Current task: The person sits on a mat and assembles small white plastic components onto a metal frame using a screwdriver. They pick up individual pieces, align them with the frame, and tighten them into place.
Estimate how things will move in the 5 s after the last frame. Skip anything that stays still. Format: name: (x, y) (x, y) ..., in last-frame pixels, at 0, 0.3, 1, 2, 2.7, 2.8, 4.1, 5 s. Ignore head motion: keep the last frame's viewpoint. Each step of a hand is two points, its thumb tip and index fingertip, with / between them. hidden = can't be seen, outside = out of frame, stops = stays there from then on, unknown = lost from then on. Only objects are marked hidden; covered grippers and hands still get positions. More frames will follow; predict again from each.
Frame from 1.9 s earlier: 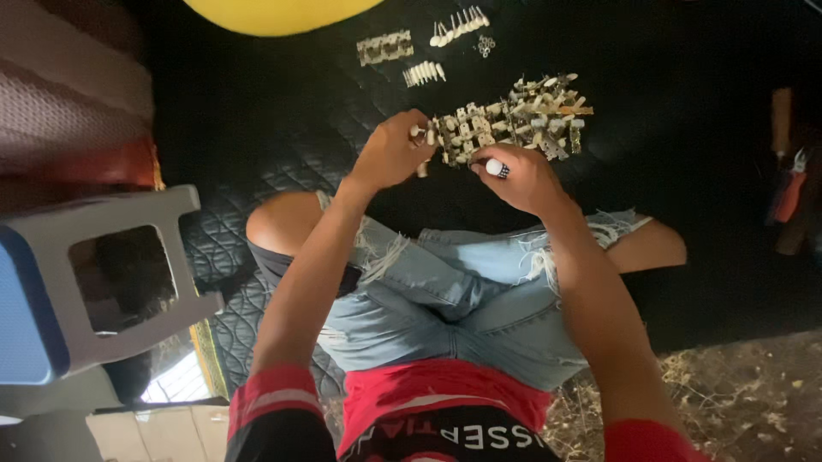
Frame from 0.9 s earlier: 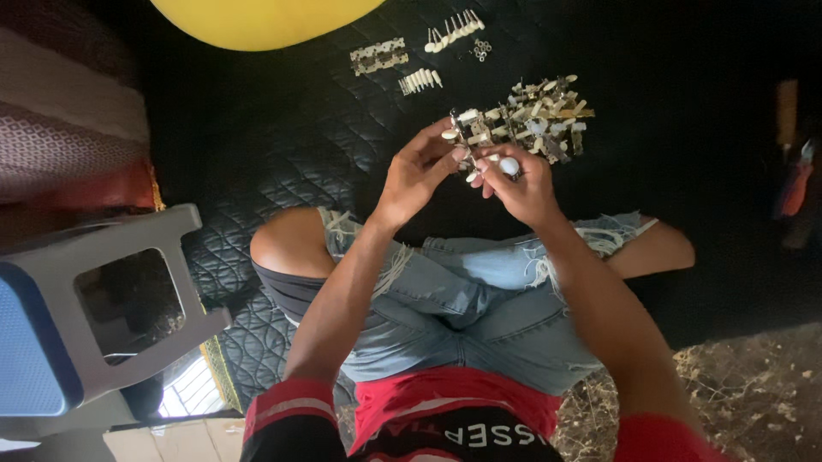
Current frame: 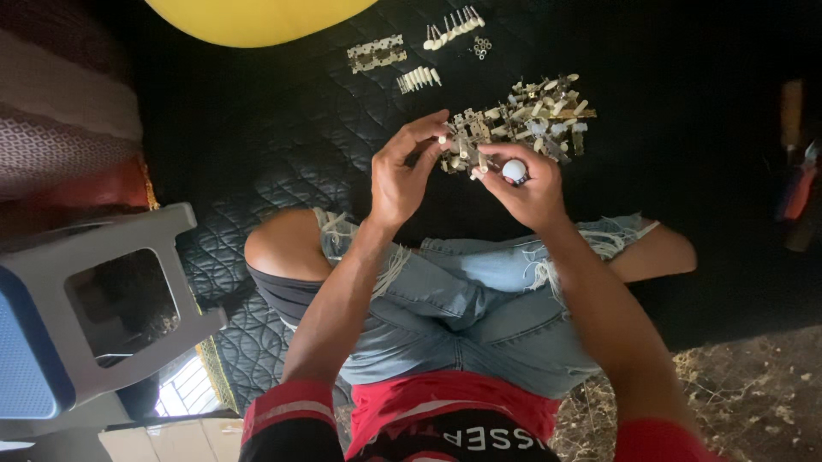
stars-and-stripes screwdriver: (515, 172) (531, 164) (539, 167) (537, 166) (547, 167) (555, 164) (496, 148) (491, 168)
metal tuner plate with three white pegs: (462, 154) (470, 149) (479, 149) (473, 168) (451, 185) (446, 184) (427, 149) (431, 165)
left hand: (448, 143)/(449, 127) (452, 145)/(448, 130) (462, 153)/(458, 140) (460, 154)/(462, 147) (450, 143)/(474, 151) (444, 142)/(466, 148) (405, 124)/(412, 117) (411, 126)/(435, 132)
right hand: (482, 169)/(484, 148) (494, 159)/(498, 139) (501, 156)/(505, 142) (512, 155)/(507, 142) (563, 137)/(537, 125) (588, 138)/(543, 131) (508, 145)/(517, 129) (490, 161)/(503, 154)

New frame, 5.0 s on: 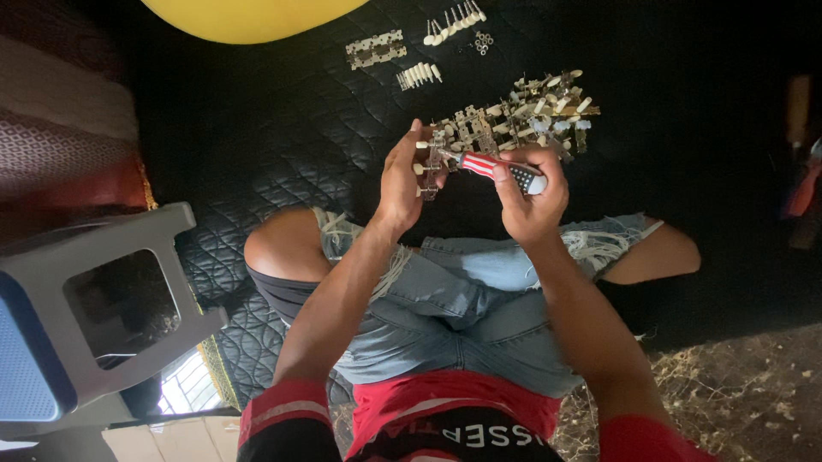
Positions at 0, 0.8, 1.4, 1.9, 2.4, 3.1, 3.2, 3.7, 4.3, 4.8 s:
left hand: (412, 127)/(436, 132) (411, 132)/(436, 130) (440, 157)/(443, 127) (430, 151)/(441, 126) (431, 156)/(442, 130) (422, 157)/(441, 129) (424, 158)/(443, 130) (433, 156)/(454, 134) (443, 156)/(453, 127) (436, 153)/(430, 118)
right hand: (493, 163)/(506, 155) (480, 176)/(501, 161) (501, 175)/(504, 158) (485, 172)/(500, 155) (494, 172)/(495, 161) (479, 185)/(489, 171) (497, 174)/(503, 156) (501, 172)/(513, 153) (509, 170)/(523, 144) (511, 166)/(517, 146)

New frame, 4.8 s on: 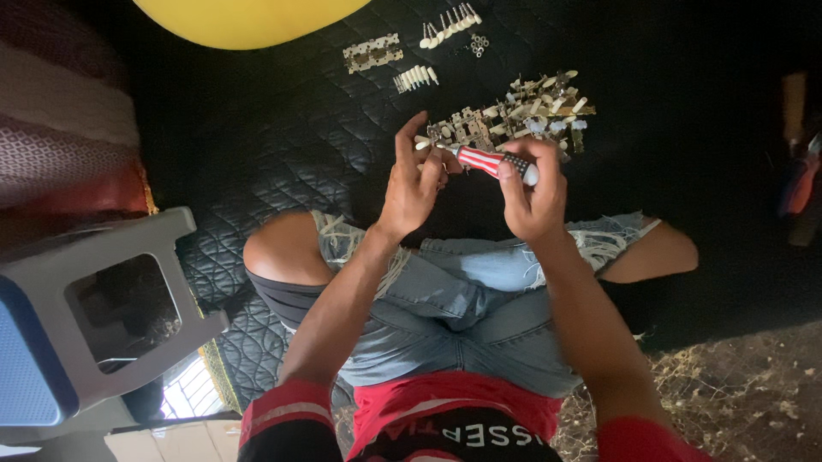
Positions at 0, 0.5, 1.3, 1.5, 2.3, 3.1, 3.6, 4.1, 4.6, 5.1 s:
stars-and-stripes screwdriver: (489, 163) (488, 167) (486, 165) (488, 164) (492, 160) (493, 161) (493, 160) (492, 159) (501, 162) (517, 176)
metal tuner plate with three white pegs: (437, 154) (437, 154) (437, 152) (437, 151) (439, 153) (440, 151) (439, 152) (437, 153) (437, 156) (453, 169)
left hand: (433, 153)/(426, 119) (442, 155)/(431, 117) (437, 154)/(427, 115) (437, 153)/(428, 116) (437, 154)/(432, 118) (438, 153)/(432, 119) (434, 152)/(428, 116) (433, 151)/(427, 115) (434, 150)/(434, 116) (455, 163)/(461, 123)
right hand: (507, 166)/(513, 146) (495, 175)/(509, 149) (487, 175)/(513, 144) (496, 170)/(514, 145) (494, 172)/(519, 137) (496, 169)/(519, 133) (506, 162)/(516, 136) (492, 171)/(511, 139) (506, 163)/(520, 145) (495, 160)/(500, 156)

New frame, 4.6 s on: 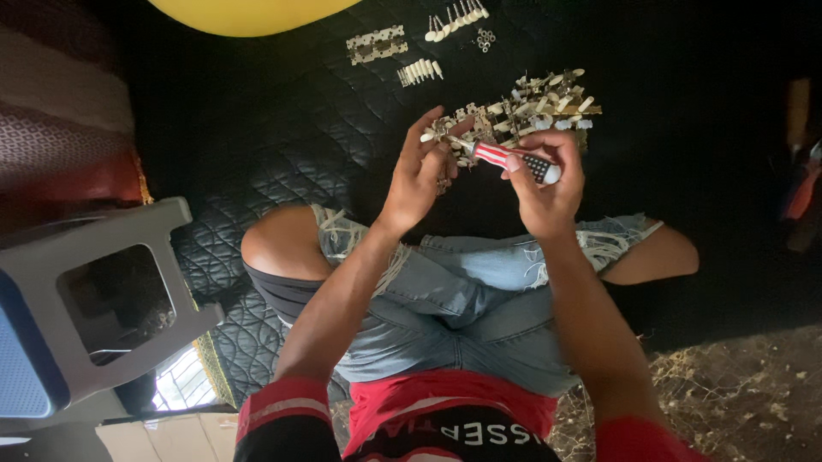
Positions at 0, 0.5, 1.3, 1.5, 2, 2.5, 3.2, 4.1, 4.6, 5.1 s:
stars-and-stripes screwdriver: (507, 159) (524, 174) (516, 171) (515, 172) (513, 168) stops
metal tuner plate with three white pegs: (442, 151) (458, 165) (471, 165) stops
left hand: (439, 145)/(440, 110) (460, 159)/(467, 118) (480, 174)/(473, 120) (478, 175)/(472, 120) (481, 179)/(470, 124) (483, 177)/(469, 123) (475, 183)/(473, 128) (473, 180)/(473, 132) (481, 180)/(482, 134) (480, 177)/(481, 132)
right hand: (512, 160)/(527, 142) (502, 157)/(507, 153) (478, 161)/(494, 157) (479, 161)/(497, 155) (481, 163)/(492, 155) (481, 163)/(497, 154) stops

